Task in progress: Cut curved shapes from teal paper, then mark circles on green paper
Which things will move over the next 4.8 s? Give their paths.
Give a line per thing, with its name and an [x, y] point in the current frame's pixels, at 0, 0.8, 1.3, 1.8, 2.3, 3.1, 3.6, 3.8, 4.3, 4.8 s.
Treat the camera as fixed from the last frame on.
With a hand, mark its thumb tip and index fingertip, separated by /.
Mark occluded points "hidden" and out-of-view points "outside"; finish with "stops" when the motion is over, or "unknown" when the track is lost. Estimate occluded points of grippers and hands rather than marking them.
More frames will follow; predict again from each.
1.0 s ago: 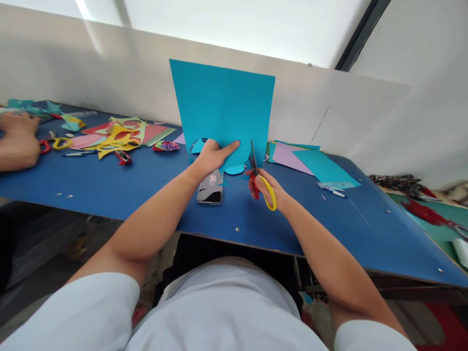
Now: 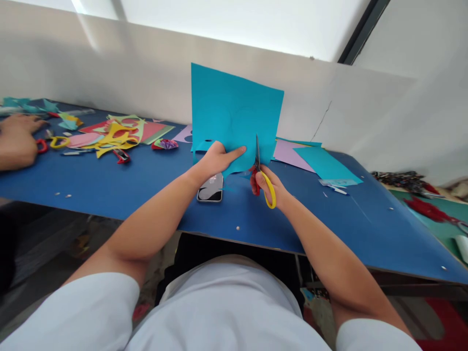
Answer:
right hand: [254, 171]/[248, 173] [245, 176]/[253, 175] [250, 184]/[253, 178] [253, 184]/[254, 178] [254, 184]/[253, 179] [254, 183]/[253, 180] [253, 184]/[254, 181] stops

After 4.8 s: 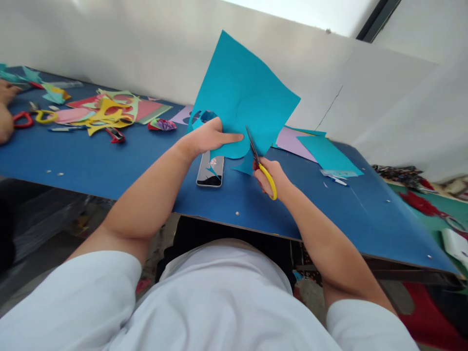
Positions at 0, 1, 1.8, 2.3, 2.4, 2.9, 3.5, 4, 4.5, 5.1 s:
large teal paper sheet: [244, 99] [243, 104] [241, 107] [243, 106] [247, 99] [260, 127] [248, 129] [239, 130] [241, 131] [249, 131]
scissors with red and yellow handles: [259, 163] [259, 164] [258, 166] [258, 165] [261, 162] [270, 157] [265, 158] [261, 163] [263, 162] [262, 159]
left hand: [247, 140]/[246, 131] [241, 142]/[240, 131] [238, 145]/[240, 137] [231, 140]/[219, 133] [235, 136]/[219, 133] [249, 116]/[233, 132] [259, 132]/[239, 144] [259, 131]/[246, 143] [255, 135]/[236, 142] [254, 139]/[228, 145]
right hand: [251, 172]/[254, 171] [247, 166]/[255, 173] [244, 167]/[259, 178] [244, 165]/[258, 176] [247, 162]/[259, 173] [257, 149]/[263, 164] [258, 150]/[257, 165] [263, 137]/[247, 163] [265, 136]/[246, 164] [265, 148]/[248, 162]

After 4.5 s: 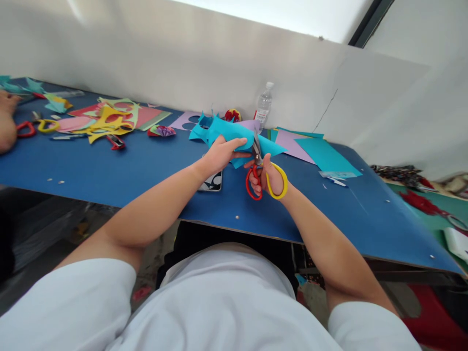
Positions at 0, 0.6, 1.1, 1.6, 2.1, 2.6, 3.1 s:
large teal paper sheet: [238, 136] [247, 136] [250, 136] stops
left hand: [253, 140]/[234, 147] [252, 144]/[227, 149] [248, 147]/[240, 151] [249, 149]/[243, 150] [253, 149]/[248, 149] stops
right hand: [263, 140]/[245, 167] [263, 151]/[247, 165] [262, 162]/[247, 166] stops

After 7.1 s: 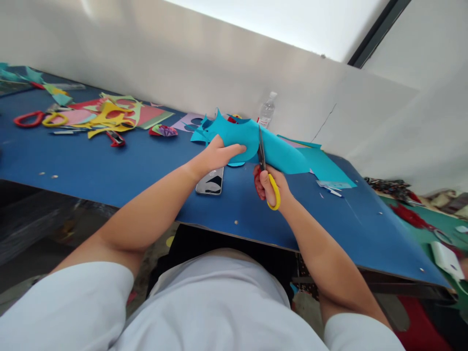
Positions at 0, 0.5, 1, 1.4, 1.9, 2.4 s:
right hand: [260, 169]/[254, 177] [261, 168]/[254, 175] [265, 164]/[251, 171] [265, 163]/[245, 169] [261, 171]/[244, 169] [263, 170]/[245, 165]

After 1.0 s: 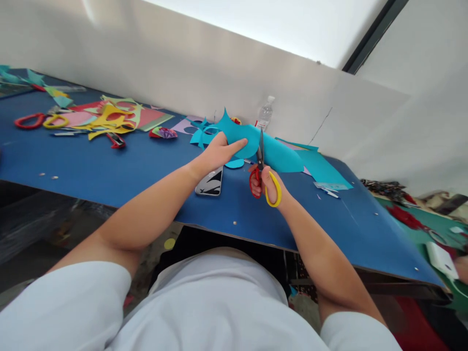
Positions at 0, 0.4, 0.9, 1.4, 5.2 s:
large teal paper sheet: [254, 142] [254, 141] [251, 138] [262, 144] [270, 147]
right hand: [264, 165]/[250, 172] [263, 164]/[244, 170] [259, 172]/[243, 170] [261, 171]/[244, 167] [261, 175]/[250, 169]

